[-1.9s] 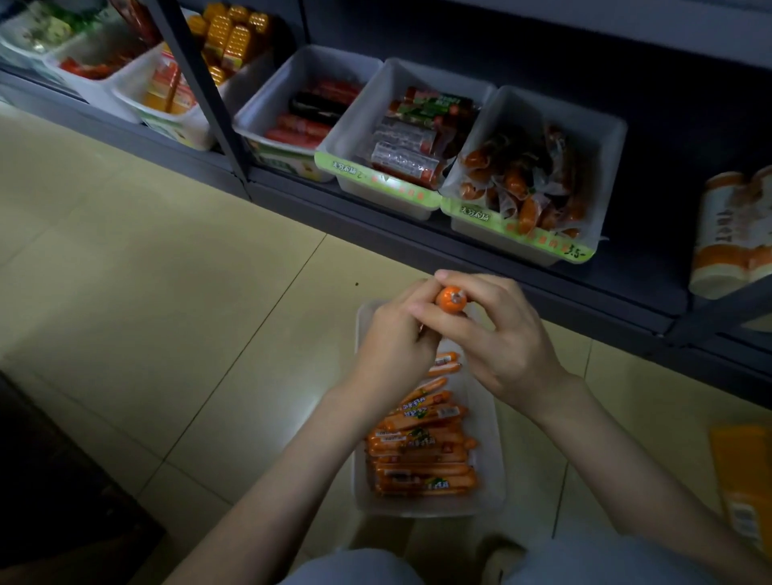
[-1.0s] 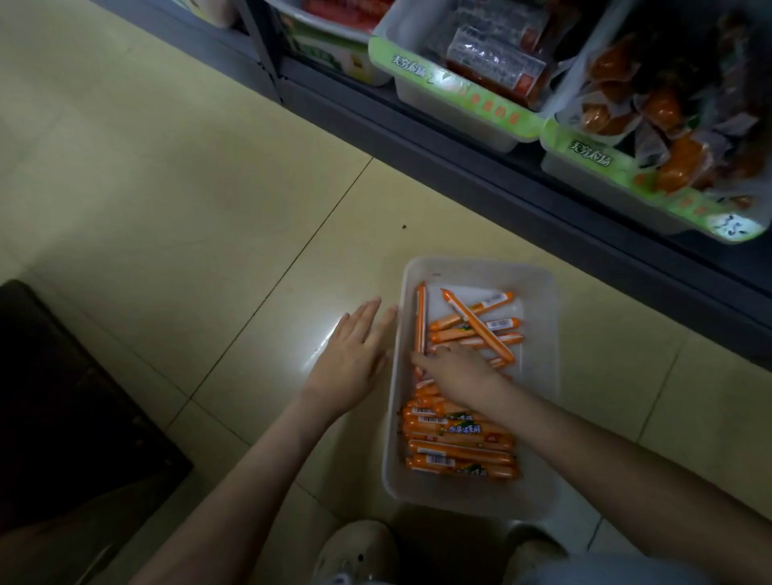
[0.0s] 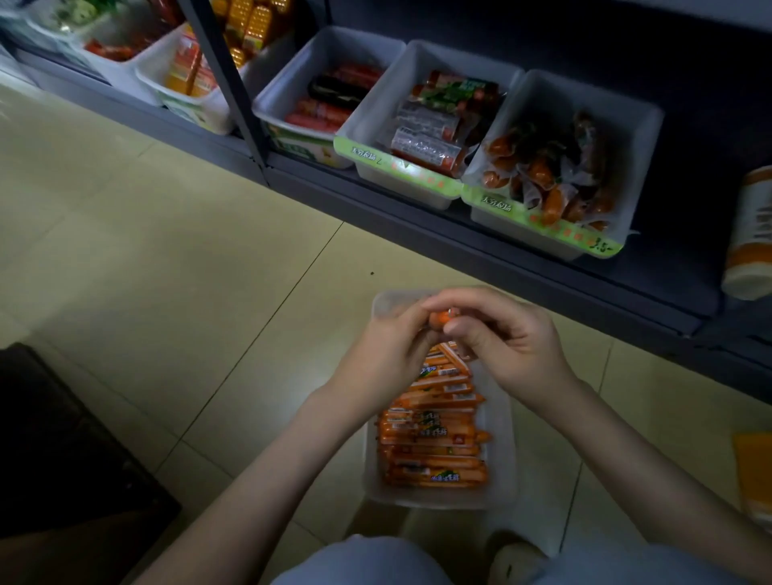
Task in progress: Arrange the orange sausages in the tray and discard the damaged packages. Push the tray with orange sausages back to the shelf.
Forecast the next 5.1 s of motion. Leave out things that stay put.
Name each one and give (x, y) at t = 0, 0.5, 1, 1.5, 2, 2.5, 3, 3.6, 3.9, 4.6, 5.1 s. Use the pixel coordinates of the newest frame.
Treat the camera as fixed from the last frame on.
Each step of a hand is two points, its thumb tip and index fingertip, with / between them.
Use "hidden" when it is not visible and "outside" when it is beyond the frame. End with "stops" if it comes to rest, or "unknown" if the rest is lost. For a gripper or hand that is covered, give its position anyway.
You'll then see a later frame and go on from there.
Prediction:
translucent white tray of thin orange sausages: (439, 404) (439, 404) (439, 404) (439, 404) (439, 404) (439, 404) (429, 393) (436, 301) (752, 1) outside outside
thin orange sausage: (443, 320) (397, 269) (455, 300) (460, 302) (451, 335) outside stops
left hand: (430, 327)/(431, 319) (434, 285)/(442, 279) (445, 326)/(414, 255) (450, 314)/(450, 308) (433, 357)/(432, 325) (397, 413)/(406, 355) (380, 381)/(387, 355) (299, 281)/(326, 231) unknown
right hand: (442, 314)/(424, 293) (448, 302)/(437, 276) (461, 291)/(471, 239) (451, 308)/(425, 286) (463, 328)/(474, 295) (486, 388)/(487, 339) (475, 392)/(463, 354) (554, 268)/(498, 216) outside unknown

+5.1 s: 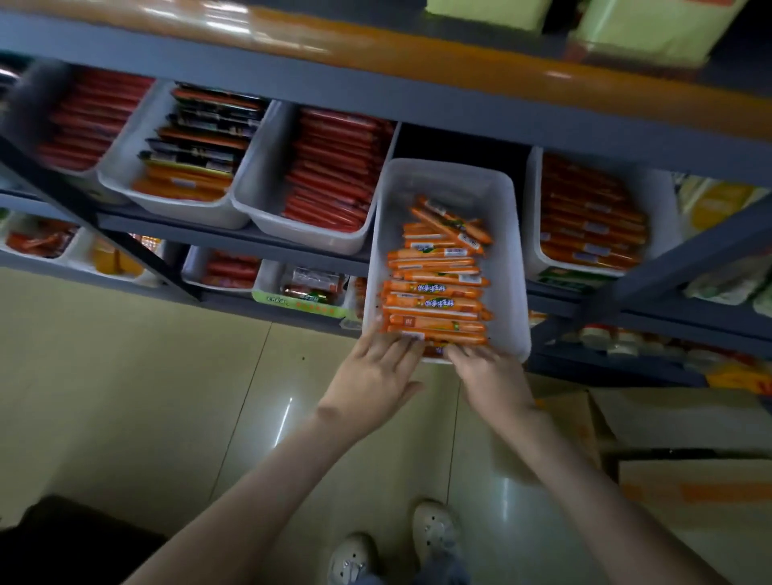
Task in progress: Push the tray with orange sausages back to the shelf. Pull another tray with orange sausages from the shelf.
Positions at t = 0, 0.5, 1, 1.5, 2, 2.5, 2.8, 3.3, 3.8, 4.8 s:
translucent white tray of thin orange sausages: (446, 259) (453, 207) (456, 214) (452, 218) (452, 218) (459, 215) (462, 207) (469, 203) stops
left hand: (412, 370)/(409, 342) (393, 292)/(400, 275) (525, 288)/(544, 230) (526, 279)/(529, 229) (555, 222)/(534, 230) (502, 287)/(486, 269) (514, 263)/(519, 219) (534, 207)/(532, 224) (532, 278)/(542, 257) (534, 273)/(540, 262)
right hand: (471, 362)/(454, 367) (478, 287)/(473, 249) (535, 311)/(546, 276) (574, 263)/(559, 258) (559, 260)/(548, 261) (556, 283)/(548, 269) (563, 270)/(555, 255) (523, 276)/(522, 269) (587, 279)/(577, 284) (548, 286)/(560, 245)

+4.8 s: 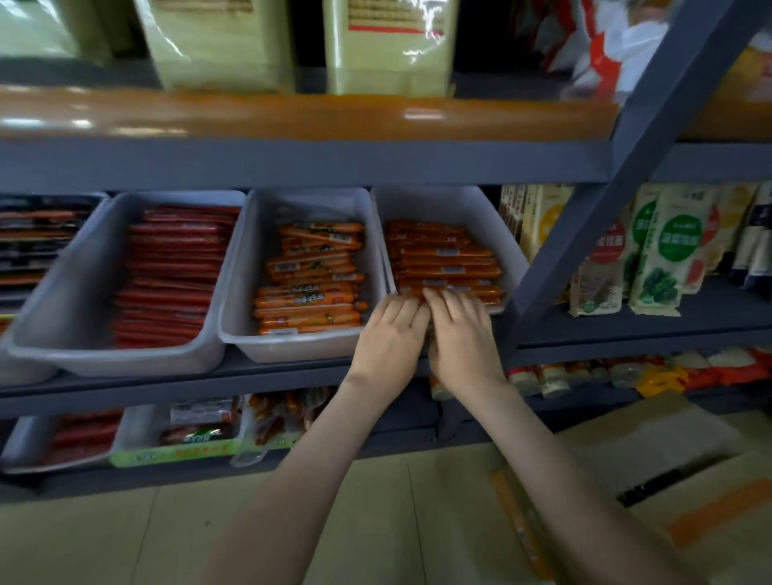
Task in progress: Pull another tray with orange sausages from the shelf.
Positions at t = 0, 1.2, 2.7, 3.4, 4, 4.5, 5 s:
translucent white tray of thin orange sausages: (308, 273) (296, 275) (288, 285) stops
white green-labelled tray of thick orange sausages: (446, 256) (450, 259) (461, 272) (461, 269) (458, 260) (451, 254) (446, 246)
left hand: (409, 333)/(417, 319) (392, 319)/(384, 314) (442, 278)/(445, 302) (451, 265)/(418, 298) (422, 242)/(420, 269) (412, 249)/(418, 272) (415, 232)/(387, 275)
right hand: (437, 342)/(431, 296) (441, 293)/(443, 298) (469, 301)/(448, 329) (467, 269)/(447, 280) (440, 247)/(429, 264) (480, 229)/(457, 252) (450, 216)/(449, 252)

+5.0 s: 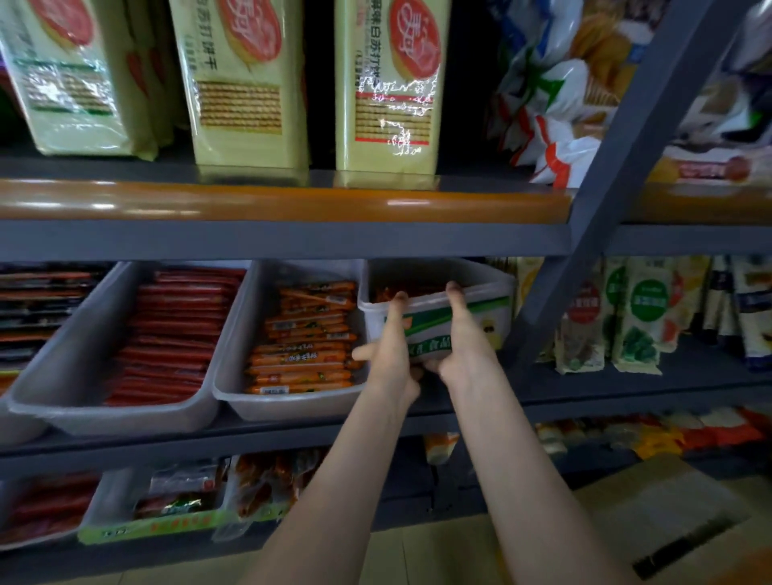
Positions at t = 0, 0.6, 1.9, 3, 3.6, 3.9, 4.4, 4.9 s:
white green-labelled tray of thick orange sausages: (437, 308) (433, 306) (430, 316) (411, 408) (360, 485) (362, 507) (325, 563) outside
left hand: (409, 295)/(383, 334) (402, 273)/(391, 318) (383, 339)/(401, 336) (349, 576)/(315, 515) (201, 484)/(289, 510) outside/(248, 552) outside outside
right hand: (440, 281)/(440, 312) (430, 280)/(437, 322) (449, 313)/(444, 323) (528, 529)/(484, 456) outside/(496, 557) outside outside/(465, 502) outside

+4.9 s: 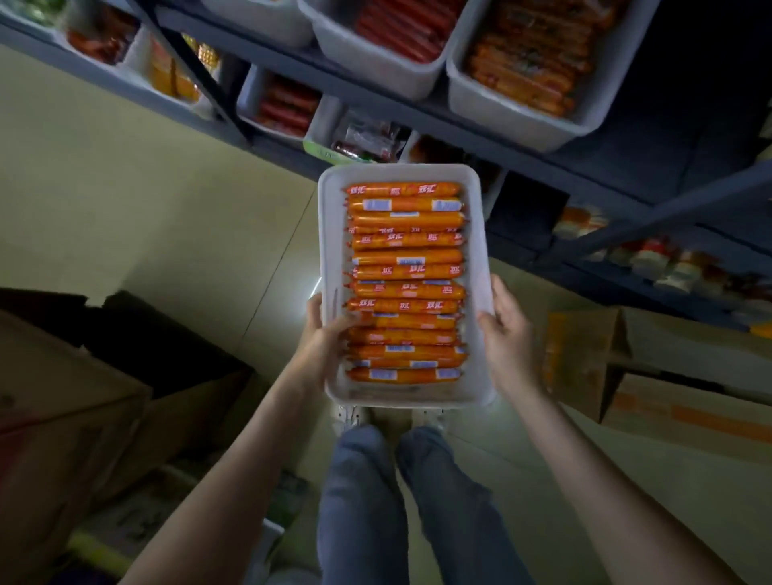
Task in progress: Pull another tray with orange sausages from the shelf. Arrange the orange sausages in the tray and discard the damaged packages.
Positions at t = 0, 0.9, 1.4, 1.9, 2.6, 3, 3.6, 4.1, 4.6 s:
white green-labelled tray of thick orange sausages: (405, 285) (375, 297) (379, 302) stops
thick orange sausage: hidden hidden (372, 307) (378, 297) (377, 286) (362, 285) (380, 284) (383, 283) (382, 272)
left hand: (367, 318)/(344, 292) (363, 316)/(352, 299) (356, 310)/(358, 295) (376, 307)/(377, 288) (382, 285)/(387, 285) (360, 269)/(378, 272) (377, 280)/(386, 280) (391, 295)/(393, 294) (365, 280)/(366, 260)
right hand: (482, 309)/(493, 275) (412, 297)/(414, 280) (390, 309)/(385, 296) (377, 297)/(377, 293) (381, 270)/(375, 259) (368, 294)/(360, 272) (377, 285)/(371, 276) (388, 272)/(390, 252) (386, 283)/(383, 276)

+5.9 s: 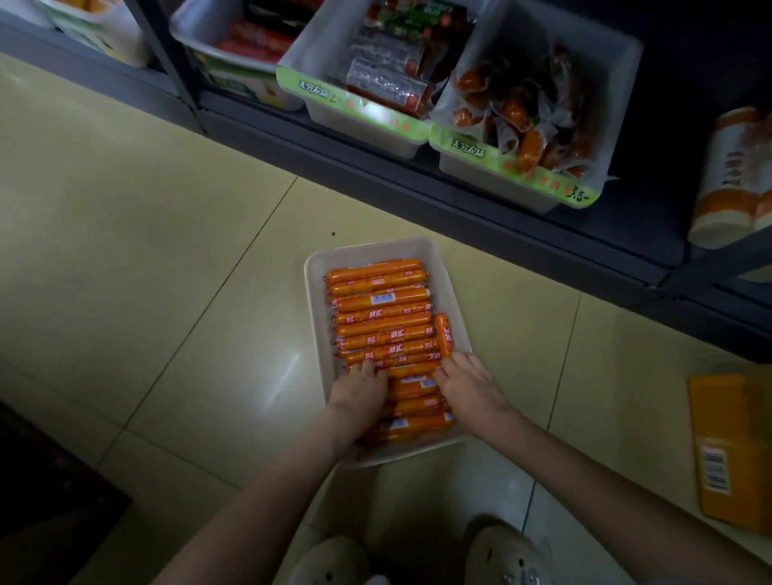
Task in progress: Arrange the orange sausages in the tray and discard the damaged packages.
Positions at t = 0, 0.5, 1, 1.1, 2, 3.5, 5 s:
thick orange sausage: (408, 370) (411, 370) (410, 323) (412, 323) (403, 305) (436, 351) hidden
thick orange sausage: hidden hidden hidden hidden hidden (409, 386) (433, 327)
left hand: (390, 396)/(386, 368) (391, 374)/(396, 356) (410, 340)/(406, 316) (409, 338)/(407, 313) (393, 291)/(415, 292) (403, 413)/(397, 389) (398, 336)/(427, 303)
right hand: (447, 421)/(444, 392) (437, 349)/(429, 348) (424, 313)/(420, 298) (424, 319)/(421, 302) (414, 329)/(400, 289) (445, 391)/(429, 353) (467, 319)/(434, 303)

